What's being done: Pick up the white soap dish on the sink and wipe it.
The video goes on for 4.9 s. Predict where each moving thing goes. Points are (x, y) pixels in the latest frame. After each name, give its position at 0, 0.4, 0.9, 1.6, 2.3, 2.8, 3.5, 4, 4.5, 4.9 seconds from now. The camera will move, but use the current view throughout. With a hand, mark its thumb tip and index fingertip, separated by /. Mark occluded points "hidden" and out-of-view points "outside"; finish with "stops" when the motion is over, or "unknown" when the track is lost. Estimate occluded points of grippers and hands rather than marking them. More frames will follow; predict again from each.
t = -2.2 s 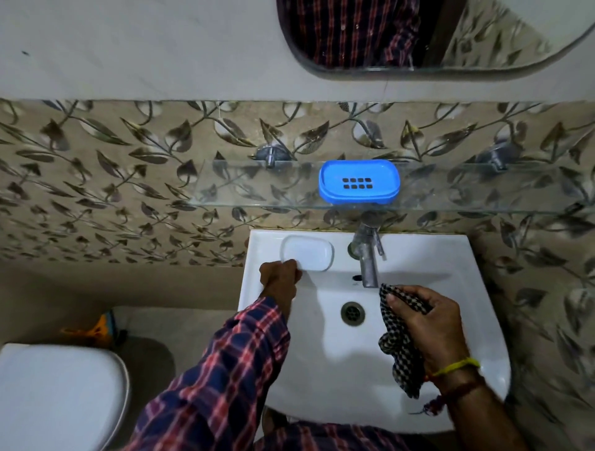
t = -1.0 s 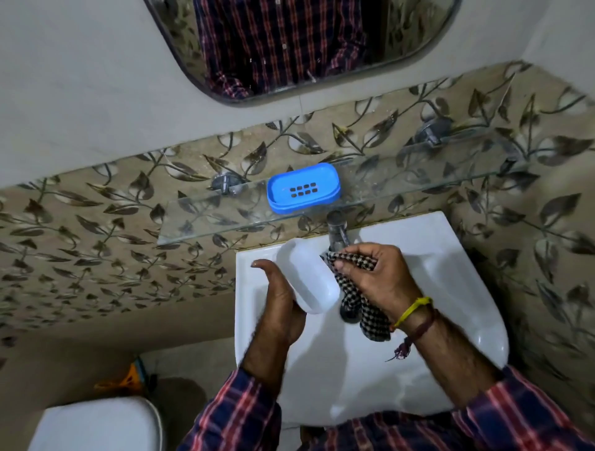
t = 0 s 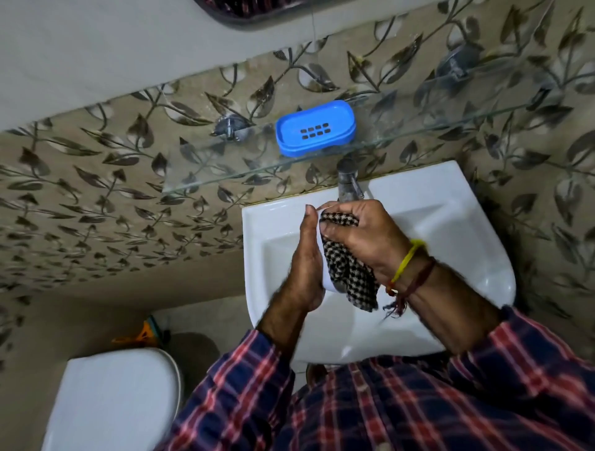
white soap dish: (323, 249) (323, 234) (315, 237) (312, 234) (305, 243) (310, 226) (308, 240) (314, 229) (312, 228) (318, 224)
black and white checkered cloth: (349, 261) (354, 294) (343, 299) (345, 291) (329, 275) (341, 274) (346, 298) (346, 276) (348, 280) (338, 257)
left hand: (314, 211)/(346, 216) (306, 195)/(343, 208) (298, 196)/(325, 211) (301, 223)/(329, 229) (290, 214)/(320, 232) (304, 224)/(316, 206) (276, 196)/(312, 209) (297, 212)/(292, 189) (272, 214)/(319, 211) (280, 186)/(326, 203)
right hand: (323, 227)/(318, 223) (314, 265)/(310, 262) (304, 273)/(302, 272) (306, 274)/(300, 267) (308, 289)/(304, 275) (313, 244)/(316, 246) (310, 274)/(303, 271) (312, 244)/(319, 244) (312, 256)/(304, 244) (320, 251)/(315, 242)

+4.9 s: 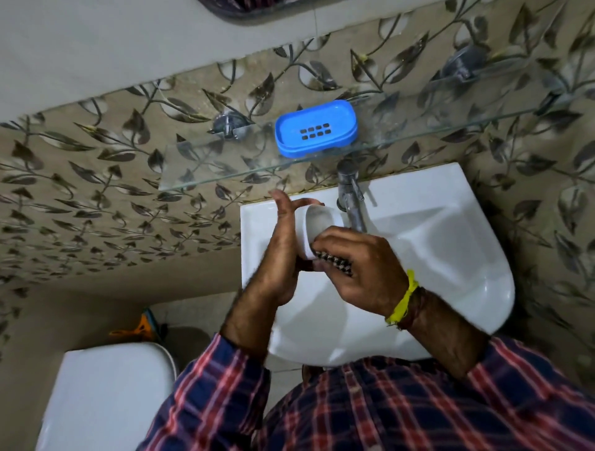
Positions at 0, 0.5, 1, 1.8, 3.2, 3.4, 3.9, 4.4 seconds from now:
white soap dish: (316, 229) (307, 233) (308, 244) (318, 236) (314, 254) (310, 240) (310, 251) (302, 263)
black and white checkered cloth: (336, 262) (326, 275) (318, 258) (325, 272) (320, 236) (330, 237) (325, 250) (319, 252)
left hand: (277, 190)/(324, 206) (270, 201)/(317, 205) (287, 220)/(336, 229) (284, 207)/(337, 216) (288, 210)/(332, 215) (316, 210)/(325, 212) (308, 243)/(309, 235) (293, 255)/(293, 244)
right hand: (317, 255)/(312, 247) (316, 277)/(301, 273) (310, 263)/(303, 259) (320, 277)/(311, 279) (318, 234)/(307, 227) (316, 229)/(306, 229) (325, 237)/(303, 222) (326, 243)/(297, 228)

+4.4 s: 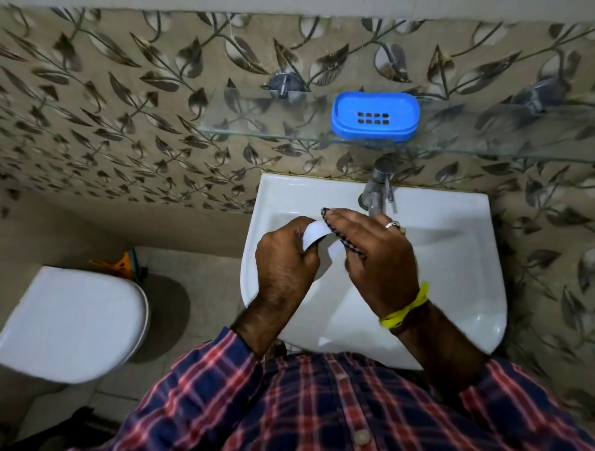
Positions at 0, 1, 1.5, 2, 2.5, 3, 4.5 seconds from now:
white soap dish: (322, 244) (322, 247) (328, 240) (336, 249) (338, 226) (330, 237) (328, 200)
black and white checkered cloth: (344, 237) (327, 235) (360, 237) (342, 232) (373, 230) (361, 234) (381, 228)
left hand: (316, 233)/(317, 223) (313, 227)/(319, 215) (311, 225)/(318, 218) (331, 222)/(328, 208) (335, 203)/(329, 211) (340, 215)/(330, 210) (322, 170)/(328, 181)
right hand: (354, 231)/(330, 208) (342, 227)/(323, 206) (365, 231)/(350, 206) (363, 219)/(339, 202) (366, 218)/(371, 195) (351, 223)/(356, 203) (375, 216)/(387, 201)

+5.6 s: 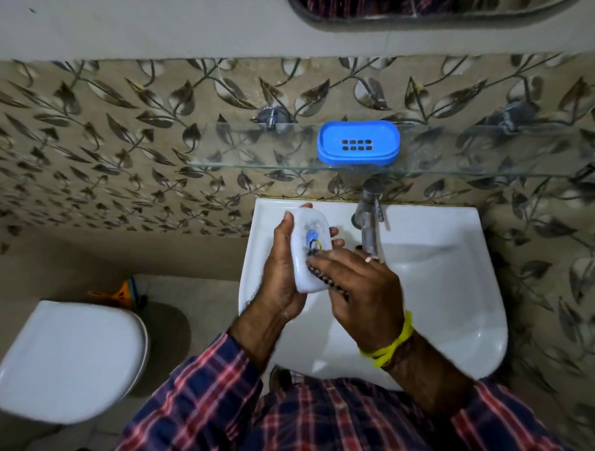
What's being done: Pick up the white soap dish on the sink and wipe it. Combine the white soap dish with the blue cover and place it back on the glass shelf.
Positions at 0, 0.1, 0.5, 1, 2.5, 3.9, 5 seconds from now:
white soap dish: (311, 249) (314, 257) (305, 251) (318, 261) (311, 260) (228, 267) (325, 242)
black and white checkered cloth: (327, 279) (333, 263) (320, 293) (325, 259) (345, 271) (260, 211) (305, 175)
left hand: (289, 217)/(325, 214) (291, 225)/(330, 225) (274, 222)/(325, 225) (309, 225)/(333, 233) (314, 235)/(321, 238) (224, 248)/(215, 240) (336, 221)/(338, 218)
right hand: (338, 271)/(314, 255) (347, 267)/(324, 247) (340, 277)/(315, 270) (337, 255)/(324, 239) (341, 276)/(317, 261) (302, 206)/(311, 210) (386, 180)/(399, 166)

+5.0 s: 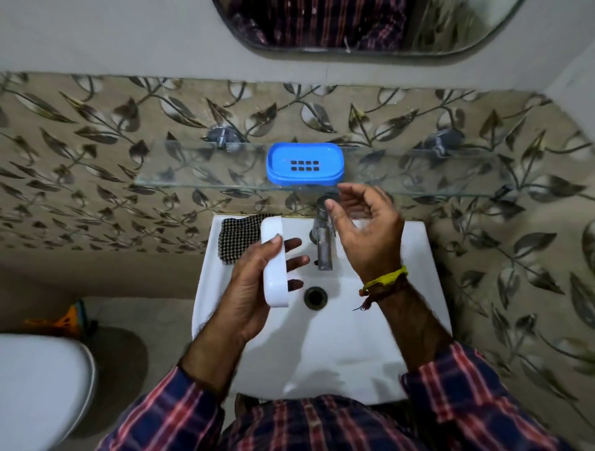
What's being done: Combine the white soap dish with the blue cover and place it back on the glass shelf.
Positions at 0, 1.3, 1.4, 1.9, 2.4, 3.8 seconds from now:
white soap dish: (274, 262) (285, 181) (299, 189) (311, 193) (311, 199) (332, 153)
blue slotted soap dish cover: (305, 164) (334, 204) (334, 209) (325, 209) (325, 215) (331, 179)
left hand: (282, 241)/(289, 237) (294, 171)/(294, 133) (309, 183)/(313, 140) (322, 183)/(325, 143) (324, 192)/(324, 151) (330, 188)/(308, 124)
right hand: (330, 201)/(342, 188) (342, 186)/(356, 150) (344, 188)/(359, 155) (340, 190)/(351, 159) (337, 194)/(350, 164) (345, 179)/(367, 140)

